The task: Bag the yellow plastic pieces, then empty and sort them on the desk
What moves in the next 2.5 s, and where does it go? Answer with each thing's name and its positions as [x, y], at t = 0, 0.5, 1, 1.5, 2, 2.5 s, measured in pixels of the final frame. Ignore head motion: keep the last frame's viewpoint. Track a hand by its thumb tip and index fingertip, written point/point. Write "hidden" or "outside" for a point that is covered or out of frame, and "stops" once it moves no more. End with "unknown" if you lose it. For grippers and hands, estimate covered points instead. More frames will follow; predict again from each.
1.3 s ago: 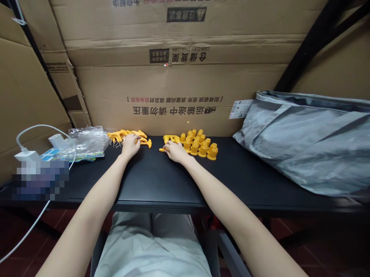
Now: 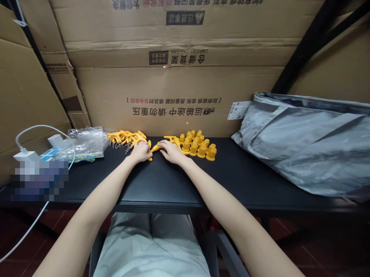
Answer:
yellow plastic branched piece: [150, 158] [154, 143] [152, 144] stops
left hand: [151, 153]/[149, 153] [156, 146]/[157, 142] [151, 146]/[154, 140] stops

